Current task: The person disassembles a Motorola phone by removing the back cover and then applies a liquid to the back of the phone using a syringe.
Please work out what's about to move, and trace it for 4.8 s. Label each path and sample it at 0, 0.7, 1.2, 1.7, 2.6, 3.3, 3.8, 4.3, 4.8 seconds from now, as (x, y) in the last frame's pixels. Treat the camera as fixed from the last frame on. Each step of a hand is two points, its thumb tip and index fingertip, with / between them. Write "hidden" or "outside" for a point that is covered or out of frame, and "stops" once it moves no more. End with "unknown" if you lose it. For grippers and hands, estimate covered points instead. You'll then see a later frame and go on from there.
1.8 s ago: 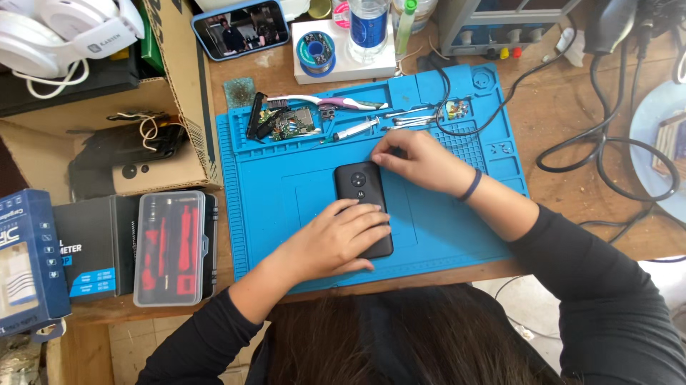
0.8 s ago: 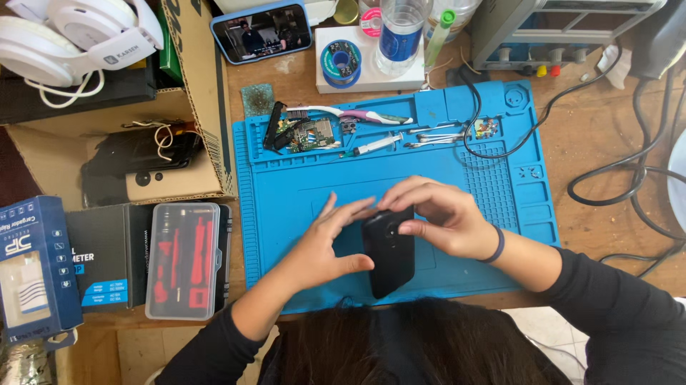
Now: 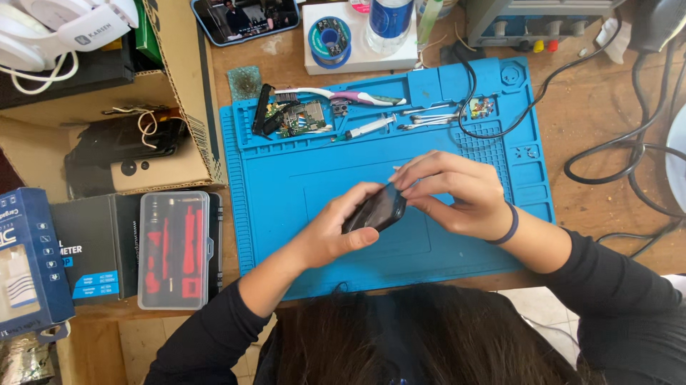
black Motorola phone: (374, 212) (365, 231) (372, 233) (372, 242) (370, 246) (367, 237) (366, 238) (361, 217) (369, 201)
black phone back cover: (379, 229) (369, 234) (378, 232) (377, 242) (373, 246) (374, 237) (378, 238) (389, 239) (417, 202)
left hand: (379, 237)/(388, 194) (366, 222)/(407, 210) (375, 213)/(406, 228) (383, 223)/(416, 220) (383, 225)/(410, 225) (368, 210)/(407, 223) (370, 212)/(412, 220) (346, 181)/(402, 195) (347, 173)/(359, 152)
right hand: (401, 198)/(402, 196) (402, 206)/(407, 199) (396, 214)/(403, 201) (390, 224)/(401, 211) (388, 220)/(397, 210) (393, 215)/(404, 193) (402, 216)/(410, 197) (402, 204)/(407, 183) (429, 152)/(404, 148)

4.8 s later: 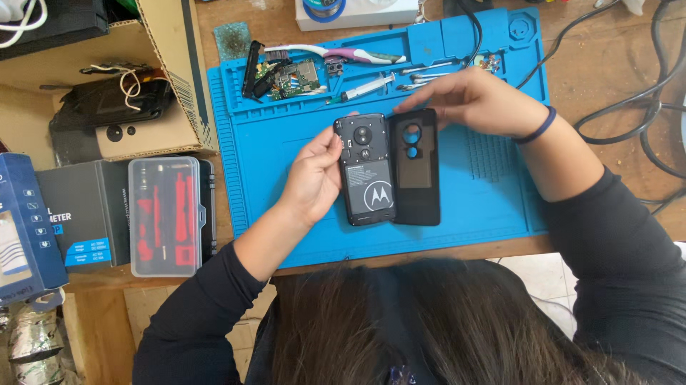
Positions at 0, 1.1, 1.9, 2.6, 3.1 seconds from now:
left hand: (342, 139)/(355, 116) (354, 164)/(342, 120) (379, 231)/(361, 127) stops
right hand: (429, 114)/(401, 110) (424, 105)/(423, 101) (411, 149)/(403, 117) (422, 141)/(404, 118) (428, 136)/(411, 112)

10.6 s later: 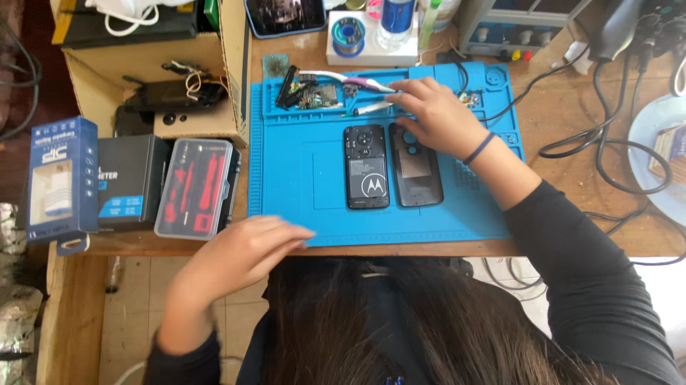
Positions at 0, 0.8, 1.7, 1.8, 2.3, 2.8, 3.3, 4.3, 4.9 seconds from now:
syringe with green needle hub: (372, 108) (380, 102) (384, 97) (392, 93) (425, 98) (382, 90) (313, 97) (319, 91) (315, 102)
clear plastic bottle with blue cap and label: (396, 19) (396, 19) outside outside (385, 139) (305, 161) (304, 161) (299, 161) (293, 164)
left hand: (296, 242)/(313, 240) (380, 4)/outside outside outside (378, 174)/(379, 124) (318, 183)/(291, 130) (316, 178)/(292, 140) (314, 176)/(293, 138) (310, 176)/(286, 138)
right hand: (397, 118)/(390, 101) (394, 111)/(391, 101) (392, 111)/(396, 99) (395, 105)/(398, 93) (444, 78)/(435, 86) (410, 104)/(393, 99) (321, 147)/(314, 111) (319, 137)/(321, 105) (335, 109)/(317, 111)

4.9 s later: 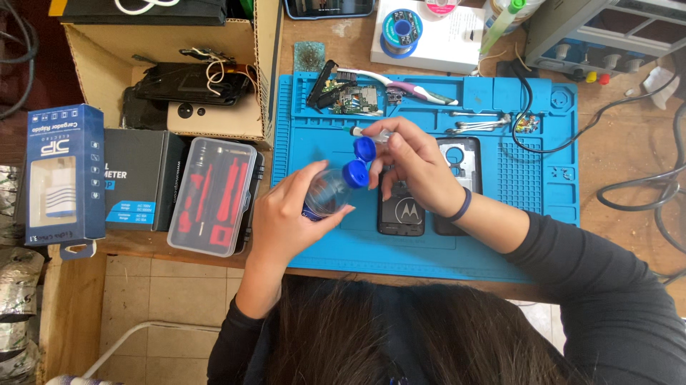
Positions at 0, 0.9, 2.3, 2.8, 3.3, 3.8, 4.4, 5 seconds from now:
syringe with green needle hub: (374, 136) (350, 187) stops
clear plastic bottle with blue cap and label: (331, 190) (339, 186) (363, 232) (353, 213) (356, 233) (335, 224) stops
left hand: (349, 207)/(328, 164) (358, 194)/(328, 160) (362, 251)/(373, 209) (363, 228)/(359, 186) (360, 254)/(365, 211) (338, 248)/(338, 201) (337, 243)/(331, 198) (341, 239)/(332, 197)
right hand: (391, 138)/(366, 133) (364, 194)/(365, 159) (397, 271)/(391, 246) (372, 219)/(389, 201) (379, 257)/(390, 246) (380, 238)/(356, 224) (363, 233)/(345, 213) (373, 250)/(363, 213)

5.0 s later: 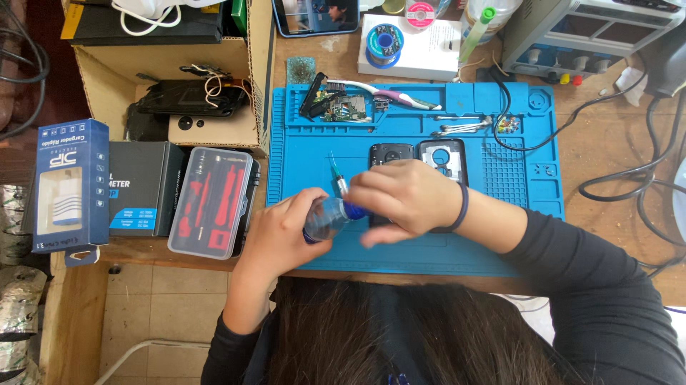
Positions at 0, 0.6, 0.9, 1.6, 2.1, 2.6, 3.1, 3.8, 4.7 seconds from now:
left hand: (335, 238)/(325, 196) (338, 236)/(326, 195) (336, 238)/(325, 195) (338, 235)/(324, 195) (338, 230)/(324, 191) (336, 235)/(328, 195) (332, 242)/(334, 201) (334, 238)/(335, 196) (339, 241)/(339, 201)
right hand: (362, 241)/(352, 207) (355, 224)/(345, 208) (352, 222)/(353, 221) (356, 223)/(350, 202) (372, 231)/(349, 178) (354, 225)/(344, 201) (360, 222)/(349, 222) (358, 225)/(348, 204) (360, 246)/(368, 207)

